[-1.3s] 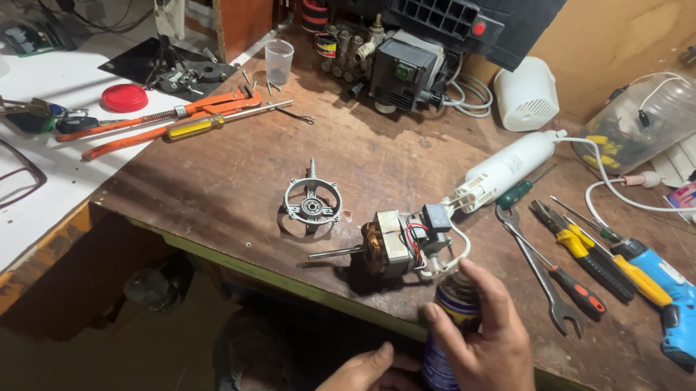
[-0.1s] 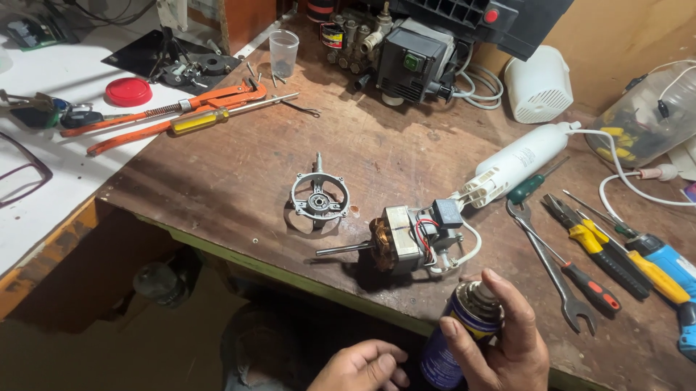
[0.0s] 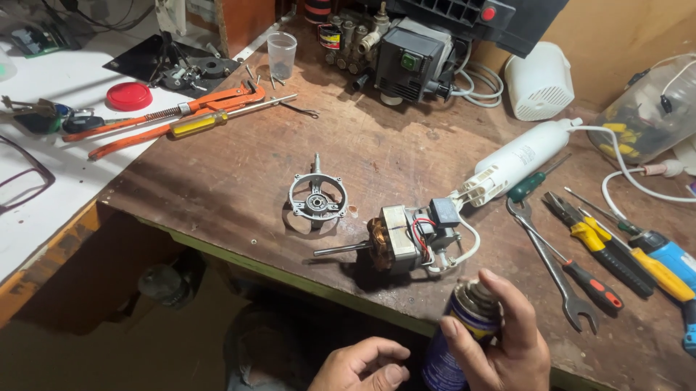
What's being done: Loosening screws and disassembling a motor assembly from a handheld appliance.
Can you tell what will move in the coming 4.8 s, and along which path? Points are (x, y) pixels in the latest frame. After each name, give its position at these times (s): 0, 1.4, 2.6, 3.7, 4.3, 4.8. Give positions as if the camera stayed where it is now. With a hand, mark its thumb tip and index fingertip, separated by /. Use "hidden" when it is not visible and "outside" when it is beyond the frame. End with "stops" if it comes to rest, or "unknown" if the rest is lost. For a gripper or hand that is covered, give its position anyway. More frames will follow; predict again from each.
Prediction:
blue WD-40 spray can: (458, 337) (271, 111) stops
small electric motor assembly with wired capacitor: (407, 238) (407, 238) (433, 240) (439, 247) (431, 238) (433, 241)
left hand: (402, 368)/(409, 356) (297, 140)/(269, 123) (442, 280)/(428, 204) (427, 286)/(446, 204) (438, 278)/(438, 197) (437, 278)/(438, 202)
right hand: (447, 322)/(485, 275) (519, 339)/(533, 297) (458, 252)/(451, 213) (455, 244)/(439, 217) (503, 218)/(482, 199) (475, 297)/(473, 259)

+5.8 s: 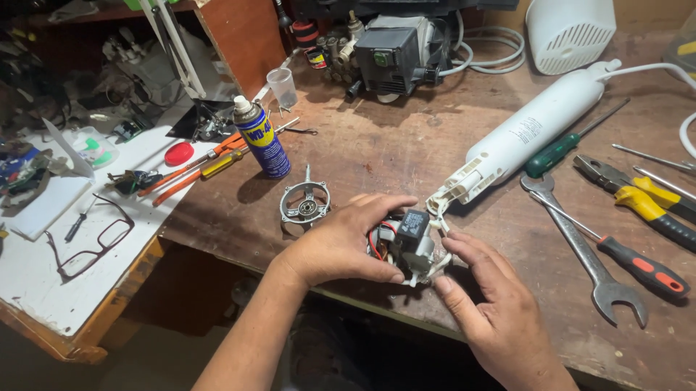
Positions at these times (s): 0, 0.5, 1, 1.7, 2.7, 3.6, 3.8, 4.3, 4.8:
left hand: (399, 283)/(415, 203) (390, 287)/(407, 192) (390, 275)/(402, 189) (398, 279)/(405, 198) (399, 307)/(414, 198) (400, 269)/(409, 198) (398, 270)/(409, 199) (395, 271)/(414, 203) (410, 270)/(399, 200)
right hand: (441, 281)/(441, 243) (404, 244)/(415, 204) (412, 232)/(447, 219) (441, 270)/(442, 235) (456, 340)/(460, 324) (414, 245)/(415, 225) (408, 236)/(406, 225) (483, 270)/(472, 259) (597, 319)/(615, 284)

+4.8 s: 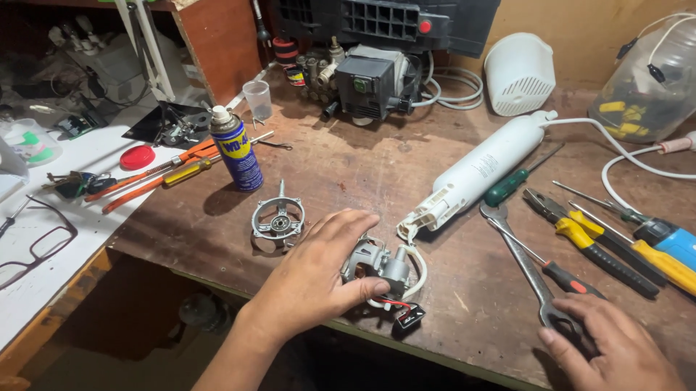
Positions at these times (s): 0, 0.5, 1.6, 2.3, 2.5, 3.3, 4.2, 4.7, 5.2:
small electric motor assembly with wired capacitor: (373, 267) (371, 267) (374, 275) (382, 272) (388, 279) (376, 284) (394, 281) (397, 284) (388, 284)
pliers with yellow and black handles: (579, 231) (579, 231) (579, 231) (579, 231) (579, 231) (579, 231) (509, 327) hidden hidden
left hand: (385, 288)/(376, 219) (381, 291)/(379, 228) (363, 328)/(378, 229) (378, 234)/(385, 233) (378, 243)/(390, 244) (371, 250)/(383, 239) (388, 245)/(394, 246) (389, 248)/(390, 251) (385, 266)/(400, 247)
right hand: (543, 335)/(557, 302) (433, 345)/(442, 302) (458, 359)/(457, 326) (554, 328)/(562, 294) (588, 325)/(585, 292) (601, 285)/(612, 262) (539, 373)/(526, 339) unknown

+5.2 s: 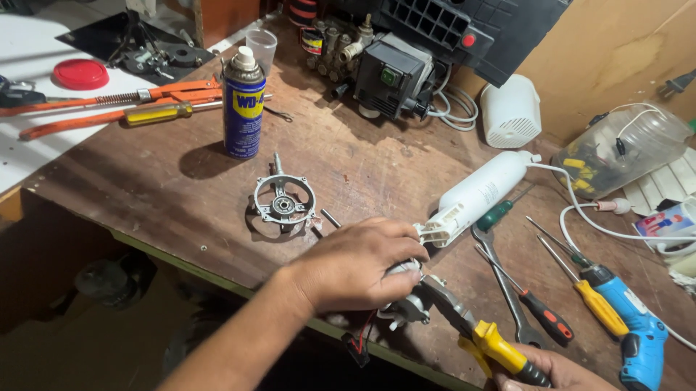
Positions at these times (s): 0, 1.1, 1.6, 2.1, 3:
small electric motor assembly with wired capacitor: (402, 295) (409, 298) (410, 296) (378, 252) (408, 296)
pliers with yellow and black handles: hidden (494, 357) (493, 353) (485, 341) (500, 335)
left hand: (421, 281)/(424, 260) (411, 319)/(413, 272) (412, 328)/(428, 264) (461, 358)/(449, 304) (390, 340)/(406, 271)

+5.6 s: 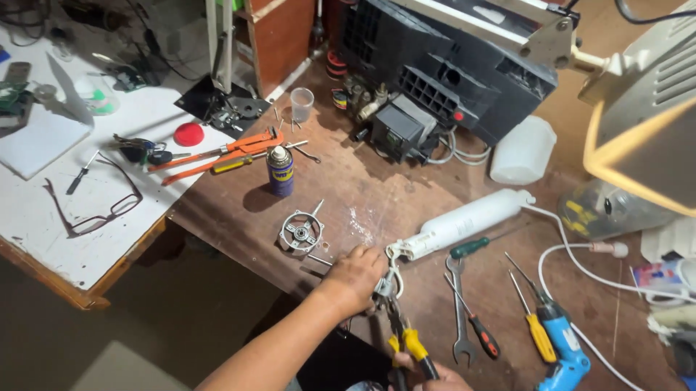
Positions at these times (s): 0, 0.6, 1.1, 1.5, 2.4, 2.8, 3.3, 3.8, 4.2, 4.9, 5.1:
small electric motor assembly with wired capacitor: (381, 287) (373, 290) (368, 294) (370, 291) (365, 282) (367, 286) (366, 288) (366, 285) (365, 285) (371, 287) (371, 286)
pliers with yellow and black handles: (406, 341) (384, 323) (392, 315) (384, 302) (372, 305) (368, 322) (367, 328) (373, 334) (372, 330) (389, 344) (411, 353)
left hand: (372, 308)/(383, 267) (371, 278)/(371, 279) (371, 274)/(371, 274) (370, 275)/(373, 262) (367, 272)/(366, 266) (365, 298)/(366, 271) (366, 300)/(366, 272) (359, 282)/(365, 272) (359, 286)/(365, 270) (368, 298)/(368, 273) (374, 303)/(371, 272)
right hand: (416, 389)/(394, 358) (373, 358)/(368, 343) (385, 338)/(386, 332) (362, 321)/(369, 319) (343, 345)/(352, 328) (342, 356)/(346, 345) (340, 363)/(341, 336) (340, 363)/(366, 345) (338, 364)/(365, 335) (379, 384)/(384, 355) (392, 378)/(393, 372)

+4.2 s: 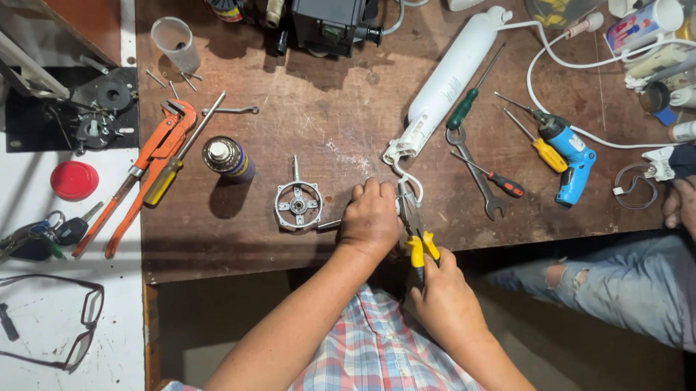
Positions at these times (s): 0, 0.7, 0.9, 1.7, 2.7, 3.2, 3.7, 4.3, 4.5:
pliers with yellow and black handles: (421, 243) (444, 247) (465, 242) (444, 234) (466, 193) stops
left hand: (387, 214)/(386, 199) (401, 218)/(389, 197) (409, 219)/(391, 195) (408, 219)/(389, 197) (405, 207)/(394, 192) (356, 204)/(352, 223) (363, 195)/(358, 214) (385, 180)/(384, 172) (389, 179)/(383, 173)
right hand: (415, 293)/(421, 253) (462, 289)/(448, 261) (467, 276)/(464, 270) (450, 269)/(444, 258) (494, 224)/(493, 206) (497, 221)/(495, 204) (484, 232)/(491, 240) (490, 225)/(489, 207) (491, 227)/(488, 209)

